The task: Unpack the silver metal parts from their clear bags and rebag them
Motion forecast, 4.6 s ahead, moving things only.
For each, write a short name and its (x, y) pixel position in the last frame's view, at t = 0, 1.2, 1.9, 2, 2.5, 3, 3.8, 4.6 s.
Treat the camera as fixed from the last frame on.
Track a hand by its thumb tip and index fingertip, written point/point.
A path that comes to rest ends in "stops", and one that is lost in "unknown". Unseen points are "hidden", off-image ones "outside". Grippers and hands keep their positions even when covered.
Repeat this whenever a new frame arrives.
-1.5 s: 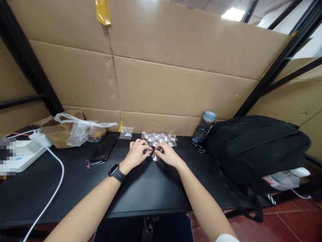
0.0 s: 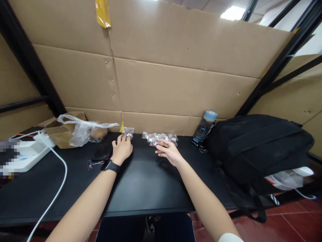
silver metal disc: (158, 145) (167, 158) (168, 159) (168, 159) (168, 158) (162, 156) hidden hidden
small clear plastic bag: (128, 133) (155, 152) (155, 153) (155, 153) (155, 153) (153, 152) (154, 156) (159, 157)
left hand: (131, 144)/(132, 138) (153, 168)/(163, 166) (151, 166)/(161, 161) (151, 166)/(161, 160) (152, 167)/(161, 162) (152, 167)/(161, 162) (145, 169)/(157, 168) (155, 159)/(155, 157)
right hand: (158, 147)/(157, 141) (165, 164)/(165, 158) (170, 165)/(168, 160) (170, 164)/(169, 159) (170, 163)/(168, 158) (161, 161)/(161, 156) (155, 154)/(155, 146) (163, 154)/(159, 151)

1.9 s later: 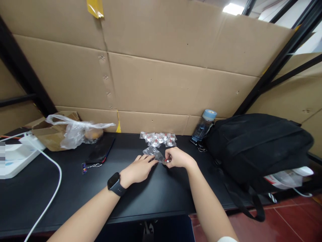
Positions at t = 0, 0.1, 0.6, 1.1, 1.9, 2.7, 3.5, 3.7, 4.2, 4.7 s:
silver metal disc: (167, 160) (166, 160) (167, 159) (160, 157) hidden hidden hidden hidden hidden hidden
left hand: (149, 168)/(160, 162) (149, 168)/(159, 161) (150, 169)/(159, 163) (150, 169)/(159, 163) (143, 171)/(155, 169) (153, 160)/(153, 158) (147, 154)/(146, 160) (147, 155)/(144, 158) (144, 158)/(150, 155) (146, 153)/(147, 154)
right hand: (169, 166)/(167, 161) (169, 165)/(167, 160) (169, 164)/(167, 159) (160, 162)/(160, 157) (153, 155)/(153, 147) (161, 155)/(157, 151) (158, 152)/(159, 156) (157, 153)/(157, 151) (157, 154)/(154, 155) (156, 152)/(155, 150)

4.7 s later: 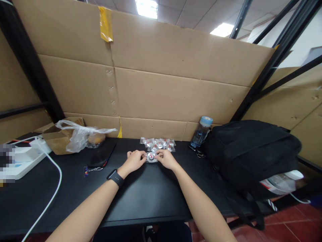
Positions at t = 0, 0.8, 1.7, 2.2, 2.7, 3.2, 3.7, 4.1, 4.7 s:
small clear plastic bag: (151, 157) (140, 149) (139, 152) (139, 152) (139, 152) (139, 152) (145, 149) (145, 157) (145, 152)
left hand: (146, 157)/(147, 158) (134, 148)/(133, 146) (138, 170)/(137, 159) (138, 170)/(137, 160) (137, 171)/(137, 161) (139, 159)/(142, 149) (137, 151)/(140, 149) (139, 151)/(142, 146) (135, 147)/(133, 141)
right hand: (155, 157)/(154, 155) (158, 159)/(156, 155) (169, 173)/(170, 164) (169, 174)/(171, 164) (169, 173)/(170, 163) (163, 173)/(164, 163) (155, 152)/(151, 150) (152, 156)/(151, 150) (150, 155)/(152, 149)

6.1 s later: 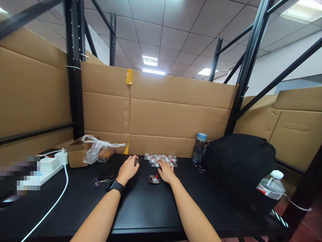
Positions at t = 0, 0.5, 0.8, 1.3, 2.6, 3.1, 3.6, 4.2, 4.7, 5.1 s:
small clear plastic bag: hidden (161, 164) (160, 165) (158, 166) (162, 158) (159, 162) (158, 163) (159, 164) (158, 168) (151, 177)
left hand: (137, 164)/(139, 161) (141, 165)/(142, 160) (149, 170)/(152, 167) (153, 170)/(155, 162) (150, 170)/(155, 160) (154, 167)/(154, 170) (155, 170)/(154, 173) (153, 172)/(153, 174) (154, 176)/(153, 176) (154, 165)/(154, 165)
right hand: (160, 170)/(157, 162) (158, 169)/(159, 167) (159, 169)/(160, 166) (163, 163)/(161, 165) (171, 155)/(170, 154) (167, 157)/(167, 158) (164, 159)/(164, 158) (165, 163)/(165, 160) (166, 169)/(163, 162) (161, 174)/(156, 164)

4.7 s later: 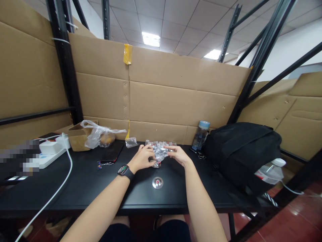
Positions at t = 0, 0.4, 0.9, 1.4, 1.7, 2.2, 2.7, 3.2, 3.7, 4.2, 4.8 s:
silver metal disc: (159, 159) (159, 159) (159, 159) (159, 159) (159, 159) (159, 159) (159, 159) (159, 159) (159, 159) (158, 151) (156, 151)
small clear plastic bag: (159, 153) (152, 162) (154, 158) (154, 157) (154, 155) (154, 155) (158, 152) (139, 137) (133, 141) stops
left hand: (155, 160)/(154, 161) (156, 151)/(155, 150) (154, 150)/(153, 149) (154, 149)/(153, 149) (152, 147)/(152, 147) (152, 147)/(152, 147) (157, 154)/(155, 146) (141, 142)/(144, 140) (139, 150)/(139, 146) (152, 149)/(155, 149) (154, 151)/(155, 151)
right hand: (167, 154)/(164, 148) (162, 159)/(158, 150) (163, 152)/(162, 148) (162, 152)/(162, 148) (164, 150)/(163, 146) (162, 150)/(161, 151) (166, 145)/(166, 147) (164, 145)/(163, 147) (161, 161)/(158, 156) (160, 151)/(159, 152) (159, 150)/(155, 148)

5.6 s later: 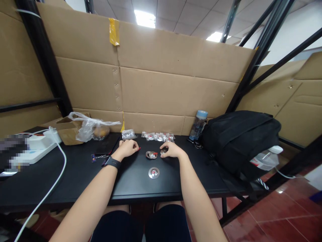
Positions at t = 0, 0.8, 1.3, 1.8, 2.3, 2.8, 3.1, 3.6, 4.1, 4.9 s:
silver metal disc: (149, 155) (149, 155) (149, 155) (149, 155) (151, 157) (153, 145) (154, 145) (164, 153) (164, 153) hidden
silver metal disc: (153, 155) (152, 145) (161, 146) (164, 152) (164, 154) hidden hidden hidden hidden hidden
silver metal disc: (154, 173) (154, 173) (154, 173) (154, 173) (154, 173) (154, 173) (154, 173) (154, 173) (156, 174) (153, 146)
left hand: (138, 148)/(137, 150) (151, 145)/(151, 146) (137, 145)/(137, 146) (142, 156)/(149, 151) (152, 157)/(154, 158) (150, 144)/(151, 145) (149, 144)/(150, 145) (143, 152)/(146, 149) (158, 175)/(159, 174) (149, 143)/(150, 143)
right hand: (162, 157)/(160, 150) (151, 146)/(153, 146) (160, 150)/(160, 144) (164, 157)/(162, 150) (160, 151)/(159, 148) (149, 153)/(149, 142) (151, 151)/(150, 142) (165, 158)/(163, 149) (163, 155)/(162, 148) (149, 153)/(149, 145)

